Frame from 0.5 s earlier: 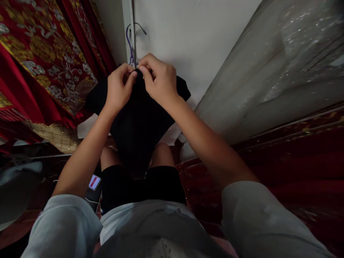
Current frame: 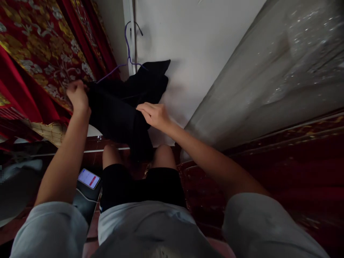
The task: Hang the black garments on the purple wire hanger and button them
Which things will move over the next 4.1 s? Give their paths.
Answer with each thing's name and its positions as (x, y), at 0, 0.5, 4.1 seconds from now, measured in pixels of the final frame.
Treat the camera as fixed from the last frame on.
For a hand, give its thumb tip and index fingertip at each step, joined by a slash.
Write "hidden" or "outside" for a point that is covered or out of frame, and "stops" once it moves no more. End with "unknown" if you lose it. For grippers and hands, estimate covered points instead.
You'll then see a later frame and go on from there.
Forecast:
black button-up garment: (129, 111) (141, 134) (132, 116)
left hand: (81, 77)/(84, 86) (128, 96)/(126, 100) (115, 135)/(112, 131)
right hand: (139, 111)/(134, 112) (135, 133)/(132, 122) (147, 104)/(156, 84)

